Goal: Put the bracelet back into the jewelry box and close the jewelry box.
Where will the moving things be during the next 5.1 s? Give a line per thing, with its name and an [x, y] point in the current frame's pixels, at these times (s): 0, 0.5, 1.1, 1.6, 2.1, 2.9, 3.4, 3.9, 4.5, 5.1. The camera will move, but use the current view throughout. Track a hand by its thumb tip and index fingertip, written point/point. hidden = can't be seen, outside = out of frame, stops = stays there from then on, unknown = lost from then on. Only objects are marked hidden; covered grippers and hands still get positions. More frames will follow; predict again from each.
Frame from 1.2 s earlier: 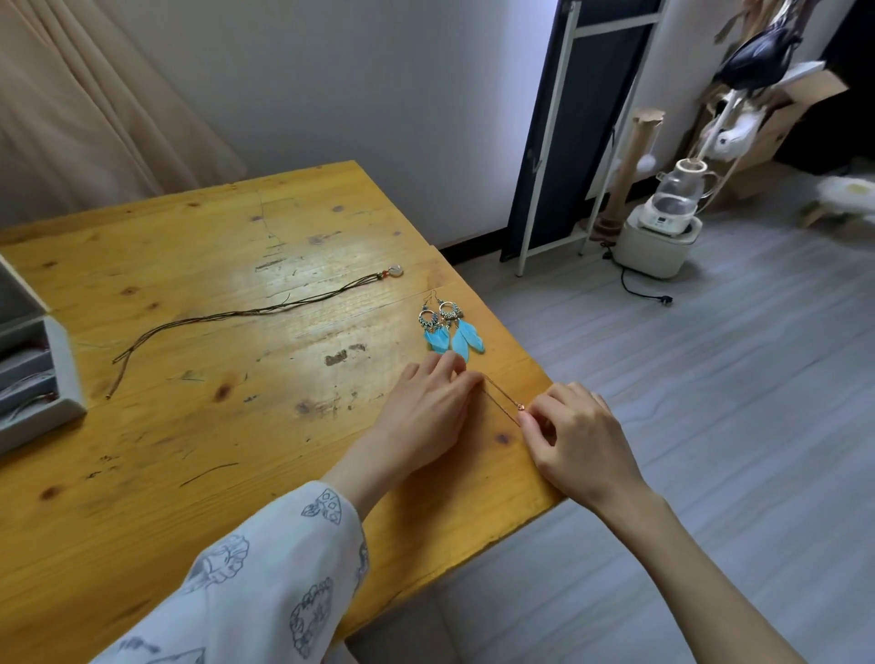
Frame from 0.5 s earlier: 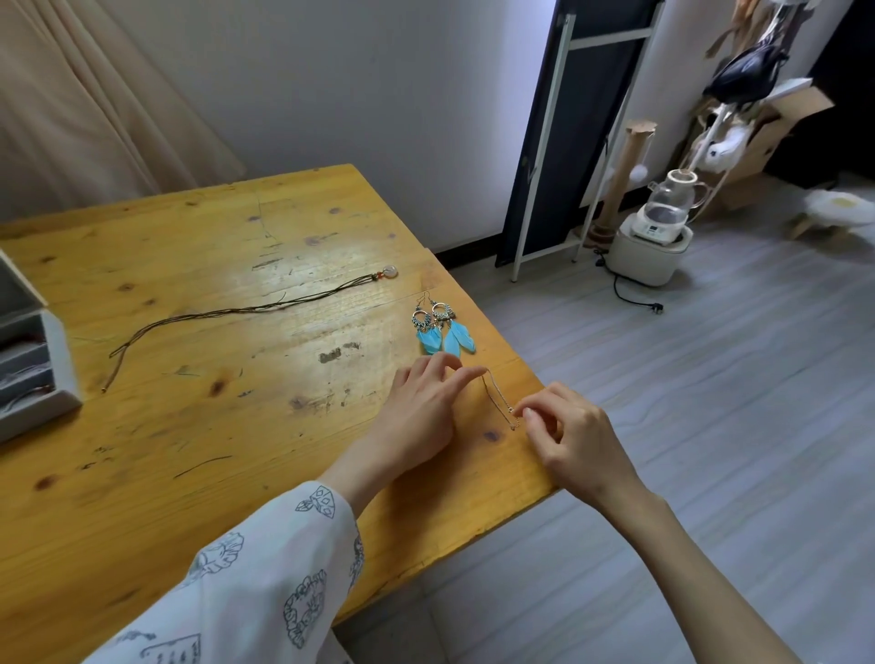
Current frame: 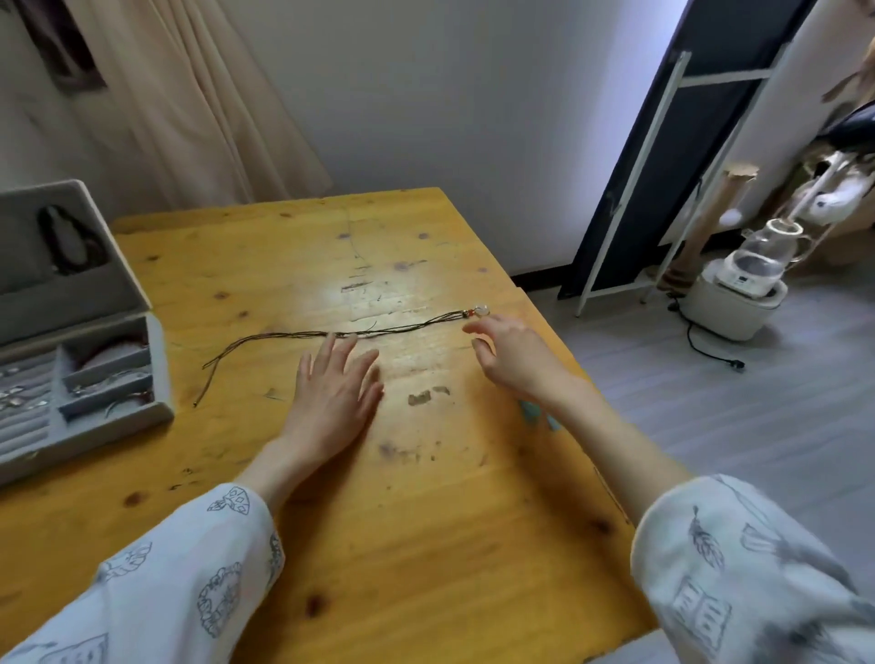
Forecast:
brown cord necklace with pale pendant: [342, 334] [378, 322] [424, 275] [456, 321] [450, 330] [453, 324] [407, 352] stops
gray hinged jewelry box: [75, 356] [75, 356] [75, 356] [75, 356] [75, 356] [75, 356] [75, 356] [75, 356] [121, 344] [109, 380]
left hand: [379, 378]/[373, 344] [368, 315]/[371, 313] [410, 291]/[409, 317] [441, 335]/[446, 329] [438, 338]/[429, 305] [455, 330]/[426, 304] [356, 339]/[355, 309] [38, 462]/outside outside outside
right hand: [474, 336]/[462, 323] [457, 307]/[456, 311] [516, 216]/[509, 218] [496, 284]/[495, 288] [494, 289]/[497, 292] [504, 296]/[507, 292] [447, 301]/[445, 302] [164, 390]/[173, 377] [11, 220]/[23, 177] [95, 413]/[103, 404]

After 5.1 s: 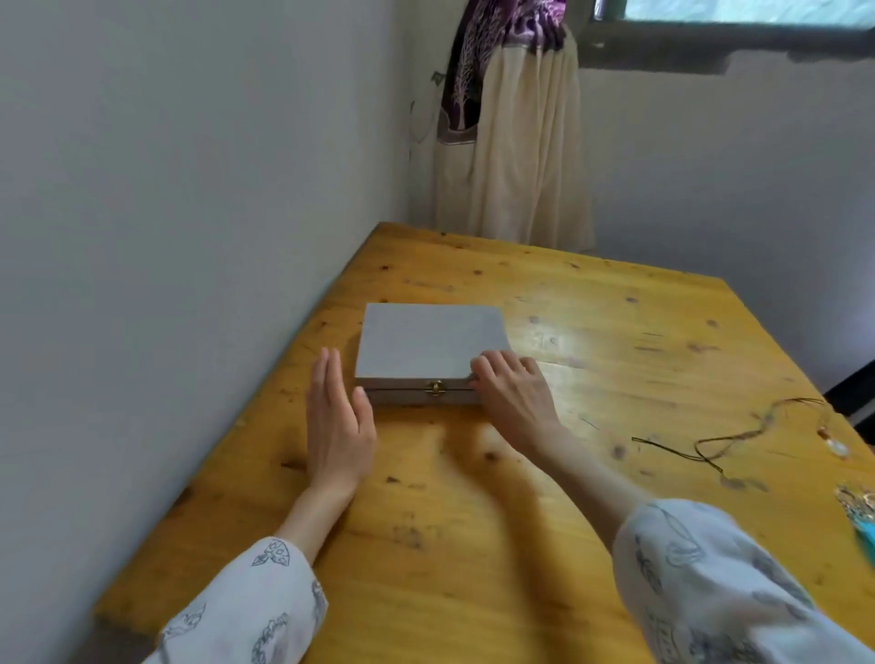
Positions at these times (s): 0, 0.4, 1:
left hand: [357, 382]/[332, 346] [414, 415]/[411, 366] [428, 414]/[408, 397]
right hand: [482, 381]/[486, 377] [488, 400]/[468, 362] [488, 396]/[469, 358]

